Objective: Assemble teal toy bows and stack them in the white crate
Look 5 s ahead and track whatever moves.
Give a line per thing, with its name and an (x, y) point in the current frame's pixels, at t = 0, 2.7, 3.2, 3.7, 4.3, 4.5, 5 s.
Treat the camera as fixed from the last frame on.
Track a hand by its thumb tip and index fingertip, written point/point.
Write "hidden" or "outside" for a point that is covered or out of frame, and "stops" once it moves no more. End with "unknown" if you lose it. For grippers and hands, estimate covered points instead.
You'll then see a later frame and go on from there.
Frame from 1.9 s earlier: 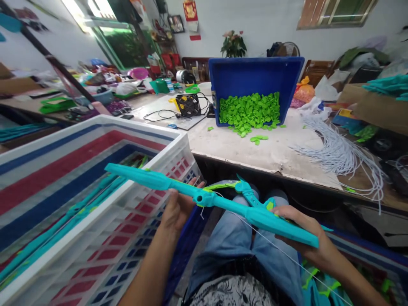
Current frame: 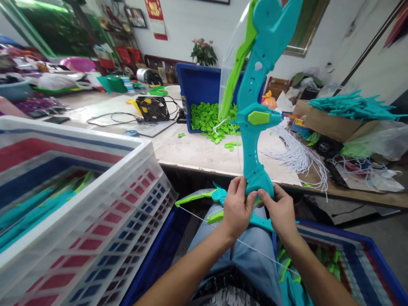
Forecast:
teal toy bow: (254, 218) (254, 218) (254, 218) (233, 204) (251, 200) (253, 203) (250, 198)

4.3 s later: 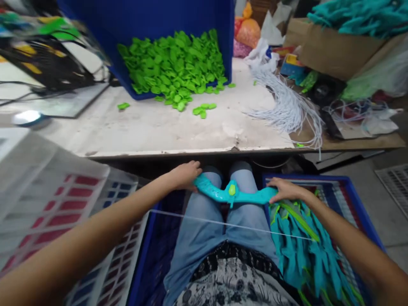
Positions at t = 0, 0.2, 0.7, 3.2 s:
teal toy bow: (232, 193) (228, 200) (225, 208) hidden
left hand: (195, 189)/(199, 177) (191, 201)/(193, 190) (165, 220)/(164, 215) unknown
right hand: (270, 202)/(266, 188) (271, 206)/(270, 190) (282, 210)/(284, 205) unknown

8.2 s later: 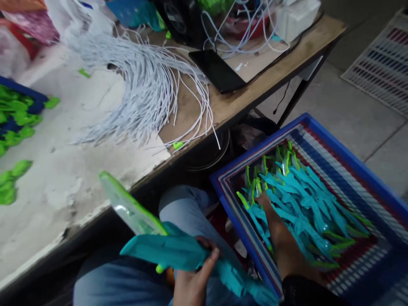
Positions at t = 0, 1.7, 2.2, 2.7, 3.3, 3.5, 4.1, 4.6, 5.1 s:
teal toy bow: (220, 268) hidden outside outside stops
green plastic cap: hidden hidden hidden hidden hidden hidden (23, 213) (40, 233) (68, 302)

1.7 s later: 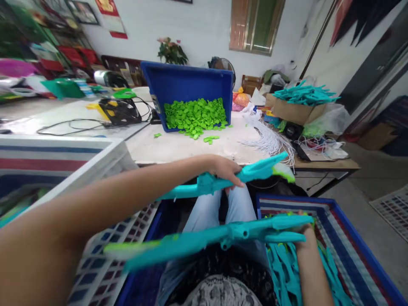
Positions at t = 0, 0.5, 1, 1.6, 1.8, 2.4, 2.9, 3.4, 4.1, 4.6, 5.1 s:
teal toy bow: (207, 184) (223, 185) (220, 187) (220, 187) (220, 187) (220, 187) (220, 187) (220, 187) (220, 189) stops
pair of teal toy bows: hidden (227, 228) (216, 224) (205, 232) (205, 228) (228, 229) stops
green plastic cap: hidden hidden hidden hidden hidden (219, 153) (224, 160) (226, 184) (223, 196) (222, 198) (222, 193)
left hand: (244, 187)/(237, 190) (240, 196)/(240, 186) (218, 226)/(228, 216) (244, 234)/(242, 232) (243, 230)/(245, 227) unknown

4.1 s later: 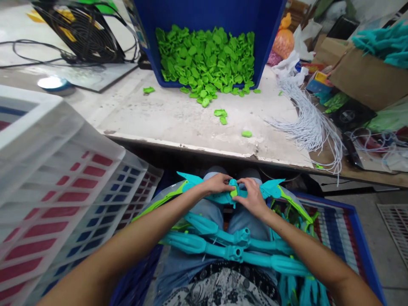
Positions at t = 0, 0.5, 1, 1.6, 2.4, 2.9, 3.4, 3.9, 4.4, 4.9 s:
teal toy bow: (233, 192) (233, 192) (231, 193) (231, 183) (233, 184) (234, 183) (233, 183) (237, 185) (238, 191) (235, 188)
green plastic cap: (234, 194) (233, 195) (233, 189) hidden hidden hidden hidden (227, 180) (233, 186) (234, 185)
green plastic cap: (223, 121) (223, 121) (223, 120) (232, 142) (232, 190) (233, 187) (230, 187) hidden hidden hidden
white bowstring: hidden hidden hidden hidden hidden hidden hidden hidden (336, 176) (330, 193)
left hand: (238, 189)/(236, 186) (236, 190)/(234, 187) (237, 195)/(235, 180) (233, 184)/(232, 177) (231, 182)/(235, 179) (233, 189)/(231, 178) (232, 188)/(229, 178) (223, 188)/(232, 182) (253, 210)/(256, 205) (307, 225)/(306, 228)
right hand: (233, 196)/(236, 183) (231, 198)/(233, 186) (222, 123)/(225, 121) (234, 140)/(233, 140) (233, 196)/(229, 190) (231, 190)/(235, 177) (228, 190)/(234, 175) (257, 184)/(254, 179) (327, 185)/(328, 187) (320, 229)/(316, 230)

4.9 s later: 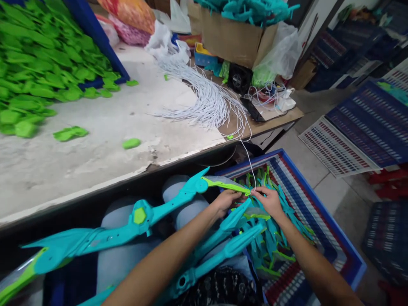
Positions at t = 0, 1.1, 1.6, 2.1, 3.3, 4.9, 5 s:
teal toy bow: (141, 218) (141, 216) (147, 215) (149, 216) (165, 213) (75, 300) outside
white bowstring: (247, 155) (253, 154) (225, 181) (160, 242) (107, 297) outside outside
right hand: (252, 190)/(251, 192) (244, 188)/(241, 185) (246, 187)/(250, 167) (239, 174)/(239, 172) (145, 228)/(125, 221) outside outside

